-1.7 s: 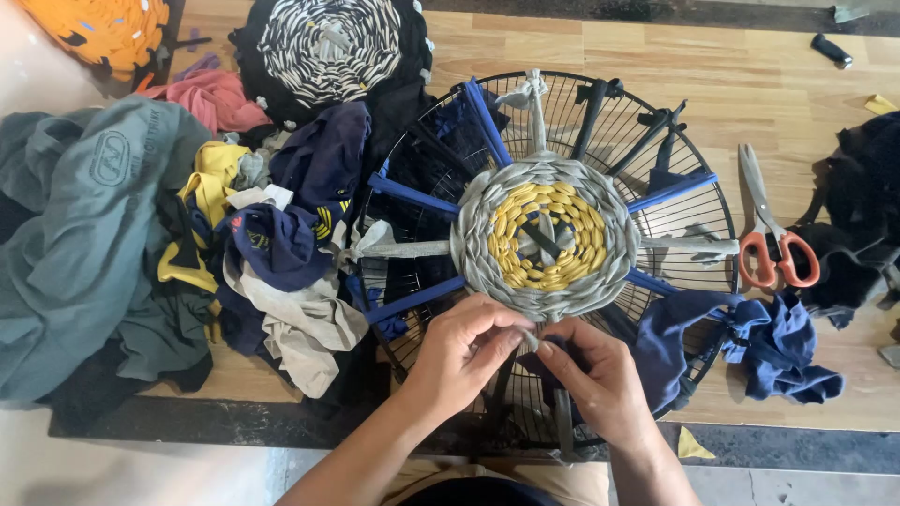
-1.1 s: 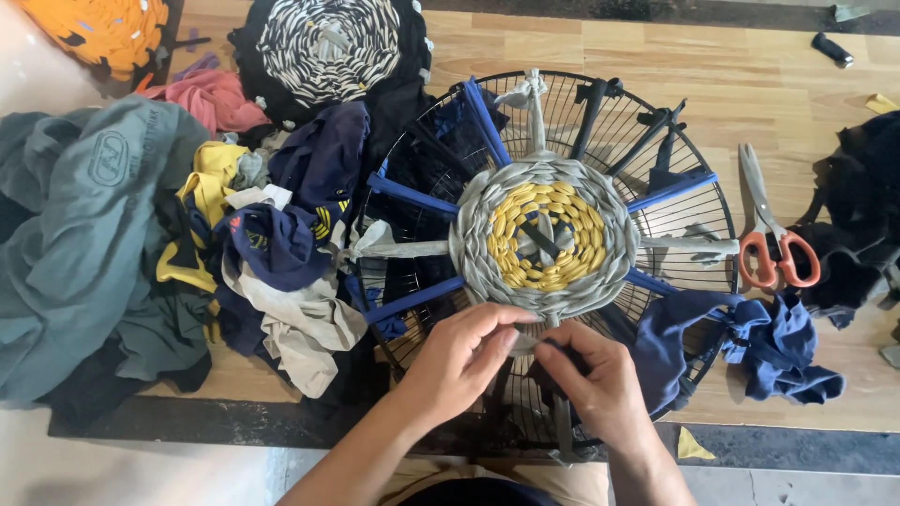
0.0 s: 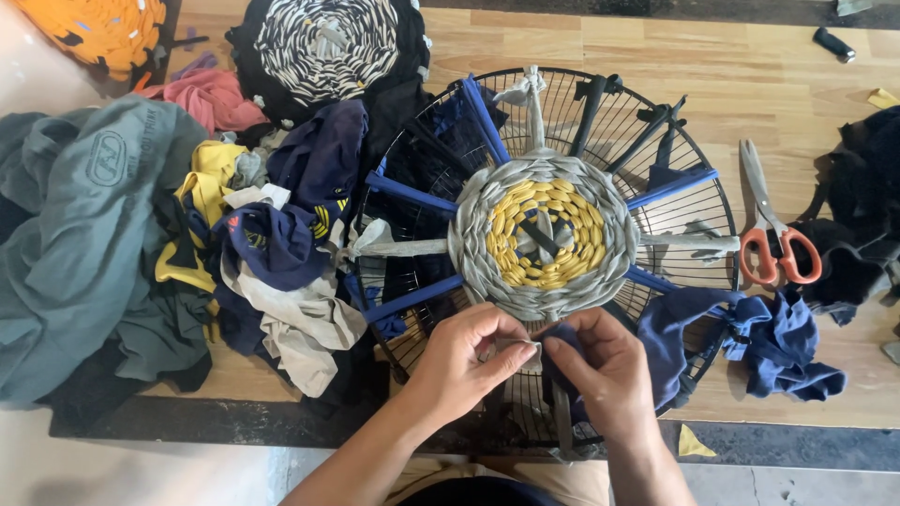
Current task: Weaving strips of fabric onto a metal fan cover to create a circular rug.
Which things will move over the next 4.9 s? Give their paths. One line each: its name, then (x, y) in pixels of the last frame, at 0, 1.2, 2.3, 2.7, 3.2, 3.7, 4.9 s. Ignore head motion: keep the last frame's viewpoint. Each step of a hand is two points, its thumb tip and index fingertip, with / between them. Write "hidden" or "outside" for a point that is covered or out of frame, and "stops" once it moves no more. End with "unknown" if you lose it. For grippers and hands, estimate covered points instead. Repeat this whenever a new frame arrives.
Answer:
long navy fabric strip: (562, 349) (568, 355) (555, 360) (548, 366) (545, 359) (533, 345) (525, 333)
grey fabric strip: (532, 351) (543, 346) (531, 336) (529, 339) (529, 334) (528, 326) (558, 328)
left hand: (531, 352)/(521, 343) (537, 356)/(528, 337) (519, 355)/(515, 352) (519, 360)/(514, 354) (523, 353)/(519, 340) (511, 342)/(507, 335) (489, 311)/(500, 291)
right hand: (554, 346)/(559, 330) (567, 338)/(574, 317) (544, 335)/(545, 337) (546, 336)/(547, 338) (542, 341)/(541, 343) (552, 328)/(552, 328) (557, 329)/(552, 329)

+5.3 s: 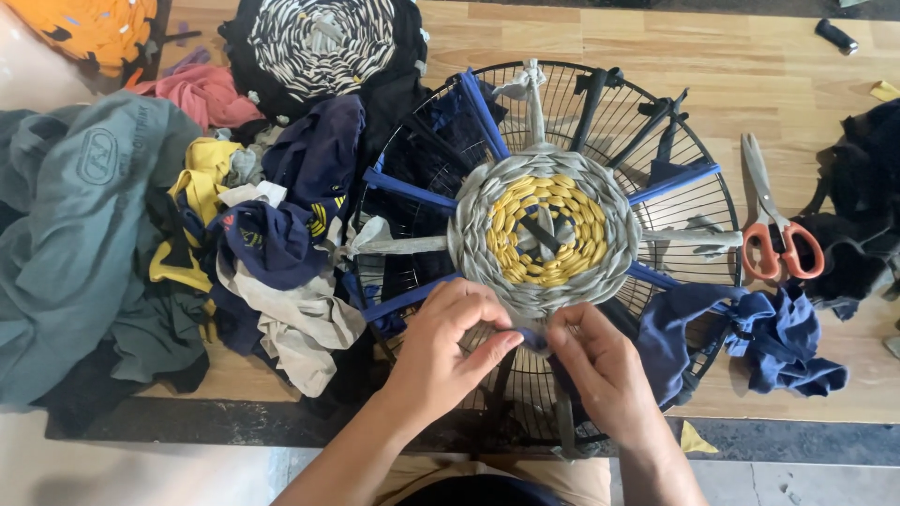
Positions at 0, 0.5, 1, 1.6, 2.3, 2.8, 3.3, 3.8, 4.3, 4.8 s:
long navy fabric strip: (532, 337) (535, 338) (541, 334) (536, 340) (564, 341) (574, 348) (554, 348) (545, 346) (509, 290) (542, 324)
grey fabric strip: (548, 332) (551, 335) (563, 341) (553, 337) (578, 346) (580, 353) (520, 327) (459, 300) (396, 272) hidden
left hand: (519, 339)/(502, 327) (515, 329)/(514, 329) (520, 324)/(510, 316) (523, 317)/(519, 314) (550, 324)/(540, 318) (565, 334)/(556, 325) (538, 329)/(546, 323) (543, 361)/(538, 371) (376, 256)/(369, 268) (536, 343)/(521, 351)
right hand: (555, 333)/(550, 334) (568, 341)/(549, 336) (571, 351)/(568, 335) (557, 357)/(556, 373) (599, 343)/(588, 349) (590, 352)/(585, 341) (572, 353)/(562, 348) (556, 349)/(549, 347) (649, 353)/(648, 325) (581, 331)/(579, 315)

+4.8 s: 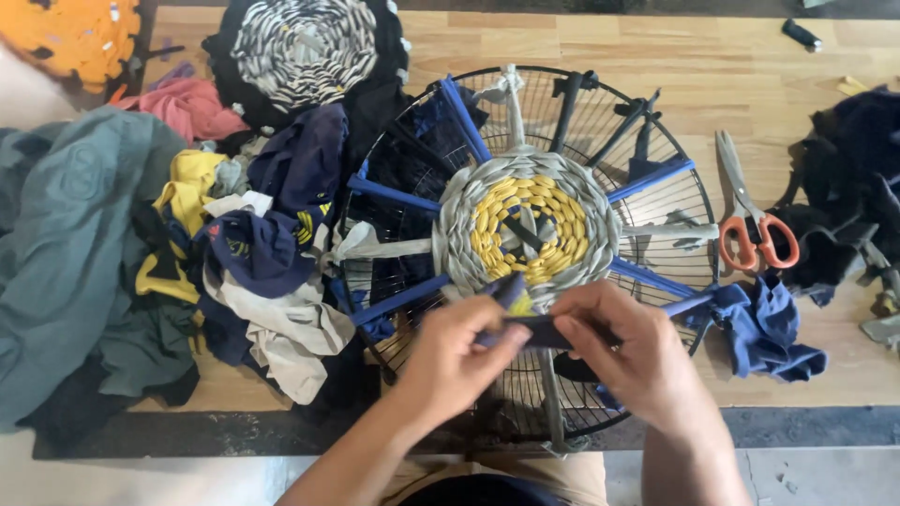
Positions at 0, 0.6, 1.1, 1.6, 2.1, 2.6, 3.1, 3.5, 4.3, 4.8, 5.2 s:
orange-handled scissors: (747, 211) (747, 211) (747, 211) (747, 211) (747, 211) (747, 211) (741, 219) (752, 226) (552, 382) (539, 364) (536, 361)
long navy fabric strip: (527, 320) (505, 288) (488, 274) (610, 282) (537, 289) (496, 282) (521, 276) (533, 284) (472, 271) (483, 287) (489, 293)
left hand: (522, 339)/(507, 348) (541, 356)/(526, 353) (401, 269)/(389, 283) (511, 308)/(507, 302) (436, 299)/(405, 306) (435, 288)/(405, 297) (468, 286)/(441, 296) (489, 261)/(456, 272) (450, 256)/(430, 286) (477, 281)/(486, 263) (491, 297)/(448, 315)
right hand: (564, 326)/(563, 311) (540, 337)/(545, 322) (649, 299)/(652, 286) (841, 300)/(806, 307) (778, 263)/(759, 271) (569, 308)/(583, 257) (773, 240)/(775, 230) (725, 254)/(753, 266) (591, 398)/(544, 427) (618, 426)/(523, 414) (588, 426)/(522, 410)

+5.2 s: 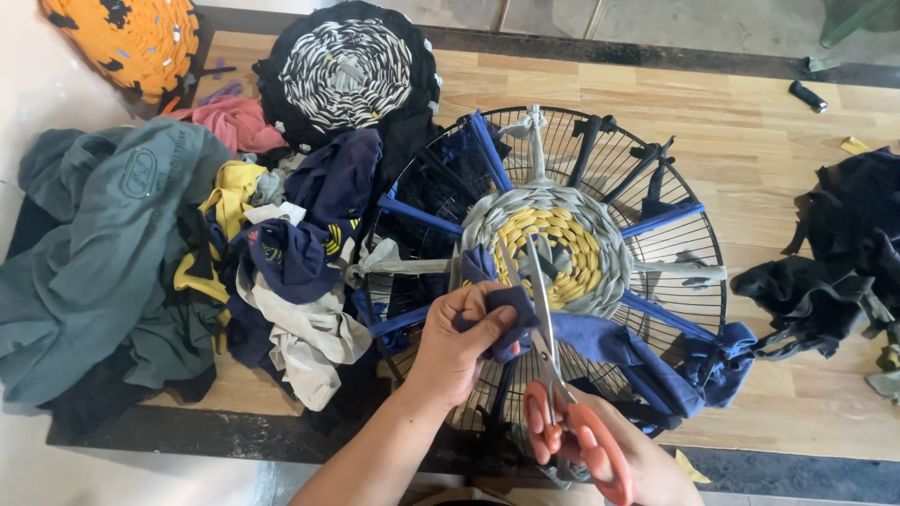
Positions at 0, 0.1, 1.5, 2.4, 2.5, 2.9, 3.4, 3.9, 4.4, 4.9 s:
orange-handled scissors: (551, 377) (552, 377) (870, 321) (668, 302) (641, 308) (605, 407) (580, 406) stops
long navy fabric strip: (506, 312) (505, 312) (496, 314) (517, 337) (510, 326) (495, 295) (489, 310) stops
navy fabric offcut: hidden hidden (774, 318) (721, 363) stops
left hand: (509, 316)/(466, 330) (508, 313)/(465, 329) (510, 329)/(469, 337) (531, 371)/(491, 359) (527, 358)/(486, 352) (481, 323)/(448, 325) (507, 347)/(470, 348) (505, 345)/(469, 346) (492, 323)/(456, 328) (510, 354)/(465, 355)
right hand: (598, 442)/(531, 427) (587, 436)/(539, 430) (890, 318)/(881, 310) (573, 342)/(590, 330) (566, 351)/(574, 342) (618, 427)/(600, 444) (603, 473)/(586, 441) (601, 466)/(596, 452) (602, 462)/(617, 466) (613, 471)/(589, 443)

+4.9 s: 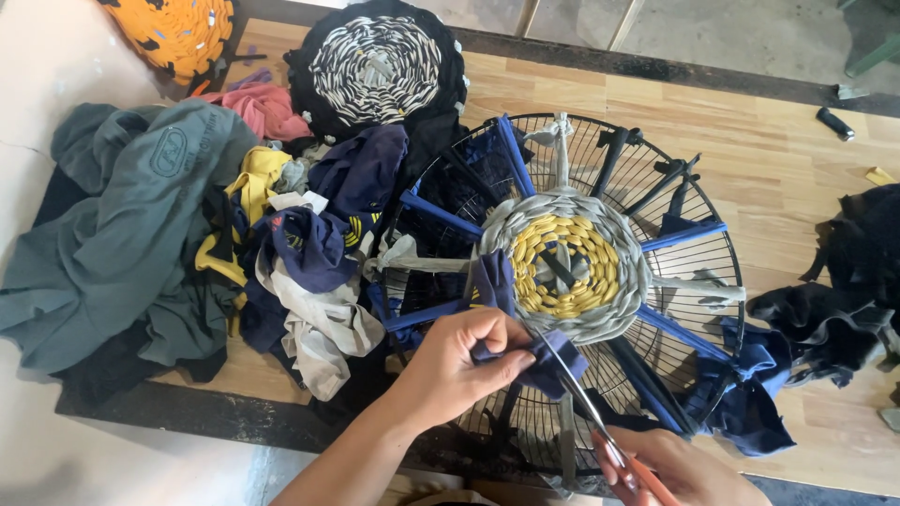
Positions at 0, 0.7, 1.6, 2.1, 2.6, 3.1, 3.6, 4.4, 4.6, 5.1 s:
orange-handled scissors: (598, 424) (589, 419) (584, 422) (601, 402) (671, 346) (838, 362) (741, 340) (742, 329) stops
long navy fabric strip: (506, 312) (504, 313) (500, 309) (497, 313) (504, 316) (496, 300) (476, 302) (609, 363) (607, 332) (574, 330)
left hand: (529, 361)/(484, 359) (519, 341)/(474, 344) (524, 365)/(473, 355) (539, 378)/(487, 368) (556, 383)/(502, 374) (519, 352)/(470, 365) (406, 312)/(399, 317) (361, 263)/(366, 269) (362, 258)/(367, 264) (346, 254)/(350, 260)
right hand: (624, 487)/(598, 457) (598, 476)/(615, 476) (628, 485)/(584, 455) (635, 465)/(590, 467) (600, 387)/(600, 367) (809, 338)/(809, 336) (754, 375)/(772, 377) (763, 387)/(758, 361) (842, 388)/(819, 349) (794, 368)/(798, 360)

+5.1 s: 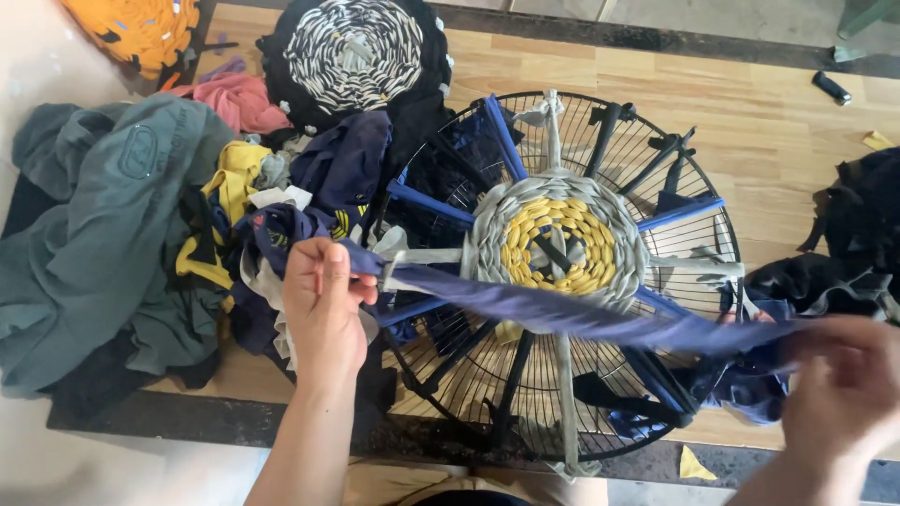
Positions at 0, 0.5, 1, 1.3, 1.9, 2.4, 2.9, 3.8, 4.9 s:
long navy fabric strip: (577, 315) (557, 353) (596, 371) (552, 357) (555, 348) (555, 361) (551, 351) (697, 417) (587, 369)
left hand: (337, 249)/(342, 254) (364, 260)/(355, 253) (516, 346)/(513, 340) (537, 355)/(536, 353) (535, 382)/(501, 294) (551, 363)/(527, 286) (539, 361)/(504, 291) (602, 366)/(589, 339) (541, 345)/(531, 340)
right hand: (800, 341)/(804, 333) (744, 368)/(778, 331) (741, 348)/(756, 340) (574, 374)/(580, 364) (547, 367)/(566, 338) (568, 362)/(557, 354) (566, 360)/(566, 359) (865, 454)/(836, 470) (614, 407)/(619, 396)

